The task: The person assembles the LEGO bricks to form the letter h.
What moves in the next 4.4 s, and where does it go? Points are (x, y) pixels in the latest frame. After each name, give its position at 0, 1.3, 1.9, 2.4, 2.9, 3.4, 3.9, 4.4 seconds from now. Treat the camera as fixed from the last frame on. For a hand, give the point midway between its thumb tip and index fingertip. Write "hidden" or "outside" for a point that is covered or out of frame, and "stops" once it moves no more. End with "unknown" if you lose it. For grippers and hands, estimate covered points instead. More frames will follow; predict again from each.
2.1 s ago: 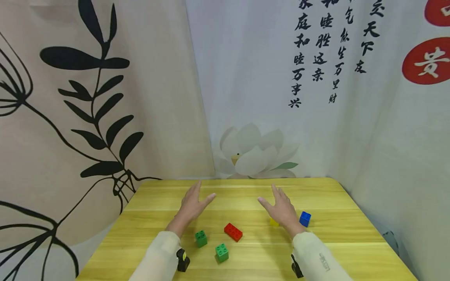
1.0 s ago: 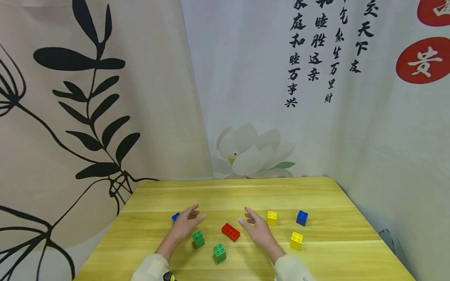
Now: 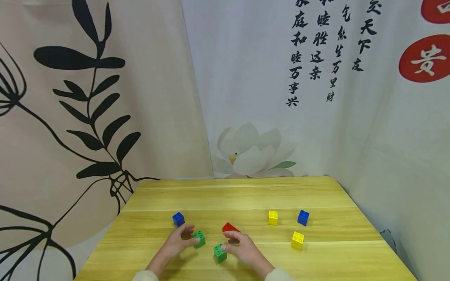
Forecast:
green square brick: (200, 239) (199, 238) (201, 239) (206, 236) (218, 232) (222, 235) stops
green square brick: (220, 253) (221, 252) (224, 247) (225, 244) (224, 245) stops
left hand: (193, 232) (194, 239) (195, 239) (202, 232) (214, 229) (218, 232) stops

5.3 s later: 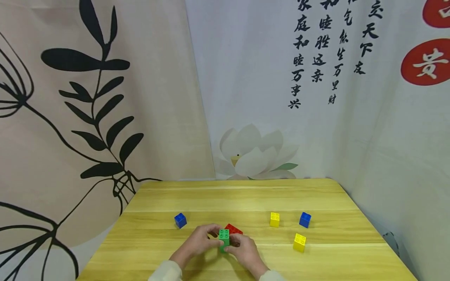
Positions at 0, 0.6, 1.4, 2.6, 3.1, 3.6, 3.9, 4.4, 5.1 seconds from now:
green square brick: (224, 237) (218, 235) (210, 232) stops
green square brick: (224, 247) (218, 246) (211, 243) stops
yellow square brick: (275, 219) (275, 219) (275, 219) (275, 219) (275, 219) (275, 219) (276, 220) (276, 228) (272, 235)
yellow square brick: (300, 242) (300, 242) (300, 242) (300, 242) (300, 242) (300, 242) (299, 242) (292, 232) (275, 222)
left hand: (221, 236) (214, 233) (209, 215) (257, 206) (267, 213) (269, 214) (270, 216) (270, 225) (267, 232)
right hand: (220, 243) (222, 242) (240, 227) (296, 219) (297, 236) (296, 239) (296, 239) (289, 228) (272, 220)

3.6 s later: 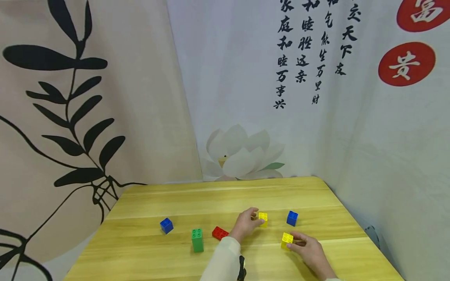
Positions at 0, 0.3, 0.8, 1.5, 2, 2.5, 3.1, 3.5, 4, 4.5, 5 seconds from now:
yellow square brick: (263, 219) (264, 221) (264, 228) (260, 236) (260, 238) (258, 238) (255, 236) stops
yellow square brick: (287, 241) (287, 241) (279, 232) (263, 223) (259, 227) (259, 227) (255, 225) stops
left hand: (257, 214) (258, 216) (258, 225) (255, 233) (254, 236) (253, 236) (246, 225) (240, 213) (227, 201) (214, 198) (204, 200)
right hand: (283, 239) (283, 238) (276, 228) (260, 221) (256, 225) (254, 225) (254, 225) (254, 224) (252, 216) (244, 211) (227, 212)

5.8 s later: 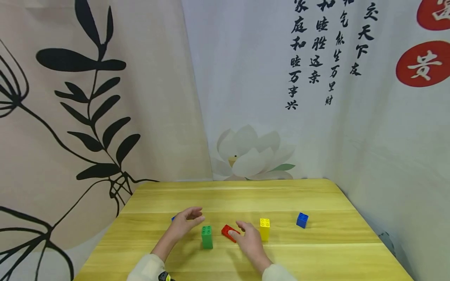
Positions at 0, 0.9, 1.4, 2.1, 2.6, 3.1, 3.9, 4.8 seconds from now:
green square brick: (207, 233) (206, 233) (206, 234) (207, 232) (212, 230) (221, 227) (239, 224) (249, 228)
green square brick: (207, 244) (207, 244) (207, 245) (208, 244) (213, 240) (222, 238) (239, 234) (249, 235)
red long brick: (230, 233) (230, 233) (230, 233) (231, 228) (230, 213) (244, 203) (260, 208) (256, 217)
left hand: (200, 212) (201, 230) (201, 230) (203, 230) (208, 227) (217, 224) (235, 221) (245, 222)
right hand: (228, 226) (231, 233) (230, 235) (230, 232) (230, 216) (245, 204) (262, 207) (257, 215)

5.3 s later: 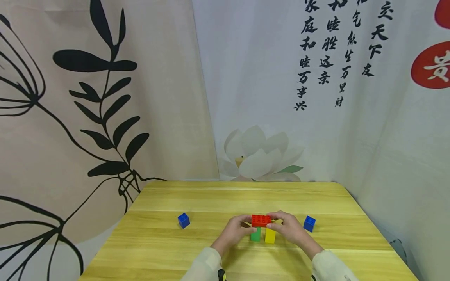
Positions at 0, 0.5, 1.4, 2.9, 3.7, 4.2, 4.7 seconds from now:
green square brick: (256, 230) (256, 231) (256, 231) (237, 231) stops
green square brick: (255, 237) (256, 238) (255, 238) (237, 238) stops
yellow square brick: (270, 239) (270, 239) (269, 239) (250, 238) stops
yellow square brick: (271, 231) (271, 231) (271, 230) (250, 229) stops
red long brick: (262, 221) (262, 221) (261, 222) (241, 221) stops
left hand: (252, 223) (253, 220) (252, 220) (226, 222) (196, 204) (177, 208) (176, 217)
right hand: (262, 219) (262, 221) (262, 221) (248, 223) stops

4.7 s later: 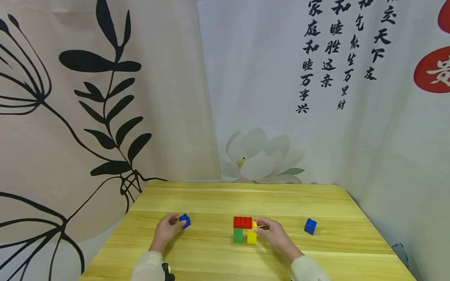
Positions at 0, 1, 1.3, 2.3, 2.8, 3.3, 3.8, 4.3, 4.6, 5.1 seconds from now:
blue square brick: (185, 221) (184, 220) (186, 217) (203, 210) (211, 209) (218, 208) (225, 209) (234, 212) (236, 215) (238, 216)
left hand: (177, 217) (178, 219) (180, 216) (197, 208) (205, 205) (212, 205) (220, 205) (228, 208) (231, 210) (234, 213)

